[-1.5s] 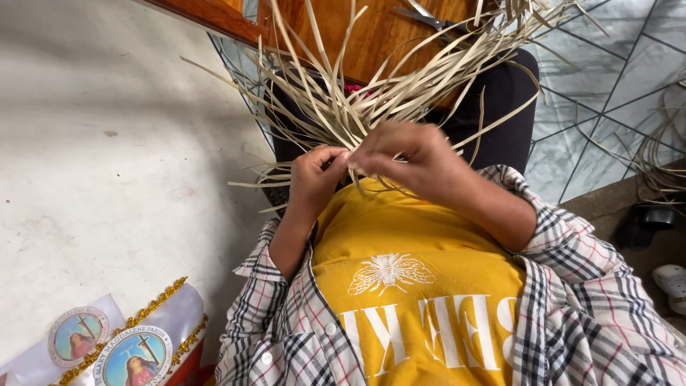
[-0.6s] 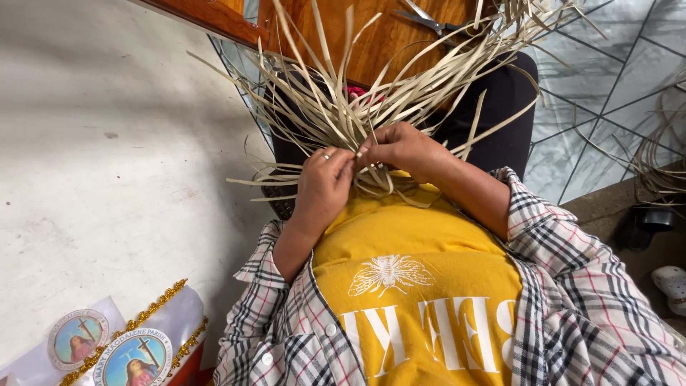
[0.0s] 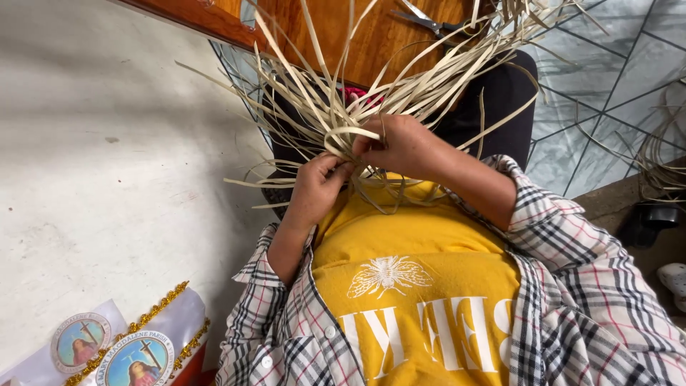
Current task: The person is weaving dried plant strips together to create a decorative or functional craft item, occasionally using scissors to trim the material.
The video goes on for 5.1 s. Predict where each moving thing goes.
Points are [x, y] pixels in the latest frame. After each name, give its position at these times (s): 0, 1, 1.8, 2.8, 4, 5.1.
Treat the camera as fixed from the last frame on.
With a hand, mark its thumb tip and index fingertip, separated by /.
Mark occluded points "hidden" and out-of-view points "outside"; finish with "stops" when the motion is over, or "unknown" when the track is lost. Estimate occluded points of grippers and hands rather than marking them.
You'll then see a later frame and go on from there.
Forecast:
partly woven bunch of dried palm strips: [347, 131] [350, 139] [350, 138] [355, 143] [344, 138] [351, 145]
left hand: [356, 162]/[358, 170] [351, 166]/[350, 168] [355, 176]/[357, 176] [356, 176]/[351, 177] [354, 177]/[349, 184] [357, 177]/[358, 176]
right hand: [365, 160]/[358, 152] [360, 181]/[361, 179] [357, 165]/[354, 161] [368, 189]/[367, 188] [348, 166]/[345, 163] [378, 170]/[364, 166]

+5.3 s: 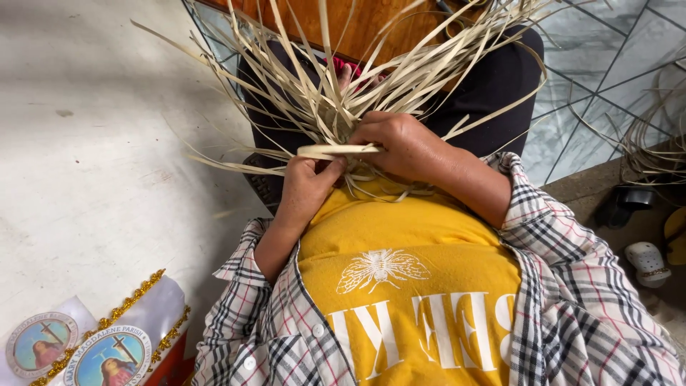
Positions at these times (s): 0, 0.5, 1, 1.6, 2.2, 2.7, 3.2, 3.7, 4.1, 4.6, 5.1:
partly woven bunch of dried palm strips: [339, 129] [337, 126] [336, 124] [344, 130] [316, 128] [327, 127] [327, 119] [324, 114] [324, 110] [337, 119] [335, 119]
left hand: [345, 161]/[346, 157] [348, 163]/[346, 156] [352, 160]/[346, 160] [351, 167]/[350, 165] [304, 145]/[307, 155] [324, 151]/[322, 148] [336, 145]/[333, 145] [344, 152]/[336, 159] [343, 149]/[338, 161] [339, 147]/[338, 157] [342, 148]/[343, 145]
right hand: [360, 155]/[347, 147] [347, 149]/[348, 145] [349, 157]/[345, 148] [364, 178]/[366, 179] [331, 155]/[332, 148] [342, 159]/[345, 155] [338, 148]/[348, 148] [335, 172]/[339, 161] [327, 149]/[329, 138] [353, 180]/[348, 180] [364, 161]/[365, 159]

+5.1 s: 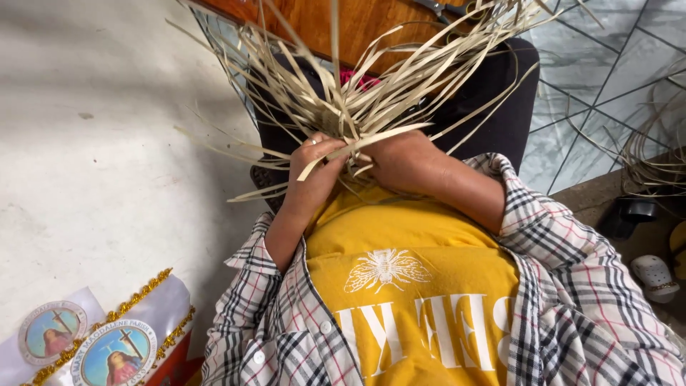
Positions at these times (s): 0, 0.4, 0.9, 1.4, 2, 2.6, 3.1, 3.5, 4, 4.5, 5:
left hand: [349, 150]/[350, 147] [350, 146]/[350, 144] [348, 145]/[350, 152] [356, 153]/[348, 161] [352, 155]/[346, 167] [353, 143]/[352, 150] [347, 156]/[346, 153] [359, 149]/[355, 151] [353, 155]/[349, 152] [354, 155]/[354, 152] [347, 145]/[348, 145]
right hand: [370, 163]/[371, 162] [358, 168]/[358, 161] [353, 138]/[356, 147] [345, 136]/[350, 143] [350, 139]/[350, 145] [369, 159]/[371, 151] [345, 156]/[340, 139] [350, 153]/[364, 144] [349, 148]/[365, 143] [363, 175]/[353, 170] [367, 159]/[371, 158]

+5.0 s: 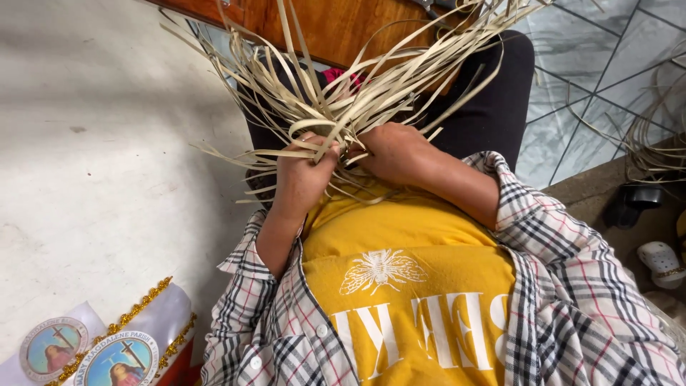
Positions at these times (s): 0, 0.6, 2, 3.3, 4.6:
partly woven bunch of dried palm strips: [338, 125] [334, 125] [334, 120] [316, 116] [329, 119]
right hand: [359, 159]/[364, 158] [356, 160]/[368, 156] [333, 158]/[331, 153] [329, 147]/[337, 149] [347, 136]/[350, 129]

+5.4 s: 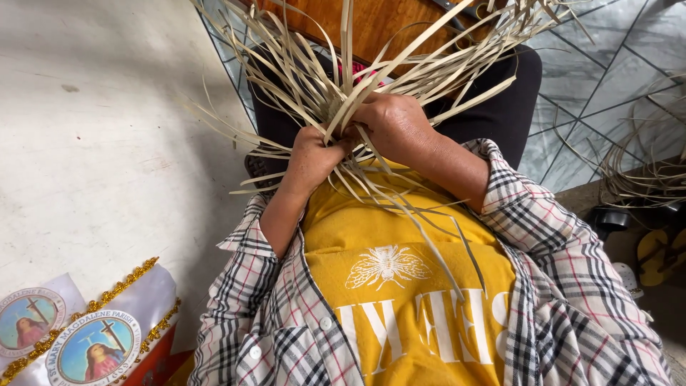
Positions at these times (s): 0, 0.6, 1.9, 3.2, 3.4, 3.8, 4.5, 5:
left hand: [352, 134]/[354, 144] [352, 141]/[353, 151] [343, 144]/[342, 146] [341, 129]/[341, 127] [338, 130]/[341, 123] [340, 135]/[341, 128] [355, 136]/[355, 138] [346, 142]/[347, 144]
right hand: [347, 133]/[349, 124] [348, 101]/[350, 103] [334, 130]/[349, 127] [347, 145]/[358, 137] [356, 153]/[369, 152] [345, 147]/[364, 146] [337, 117]/[326, 115] outside/[450, 14]

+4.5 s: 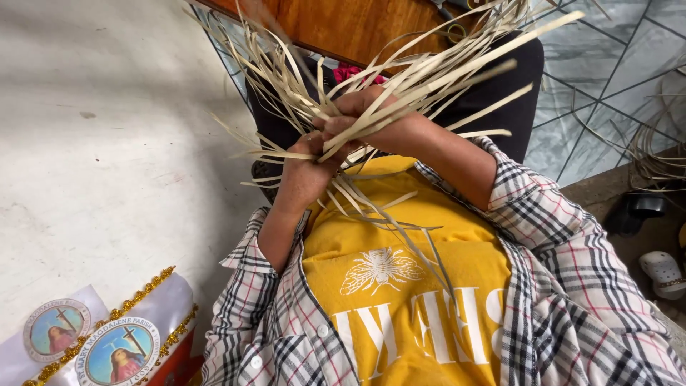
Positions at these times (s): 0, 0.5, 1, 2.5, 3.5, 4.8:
partly woven bunch of dried palm strips: [326, 116] [331, 119] [326, 118] [329, 119] [330, 116] [318, 139]
left hand: [349, 142]/[350, 143] [343, 148]/[344, 150] [344, 144]/[343, 148] [338, 144]/[338, 142] [344, 132]/[339, 140] [227, 155]/[248, 121]
right hand: [326, 126]/[317, 125] outside/[419, 20] [330, 142]/[327, 138] [337, 136]/[336, 130] [356, 156]/[350, 162] [322, 176]/[350, 170]

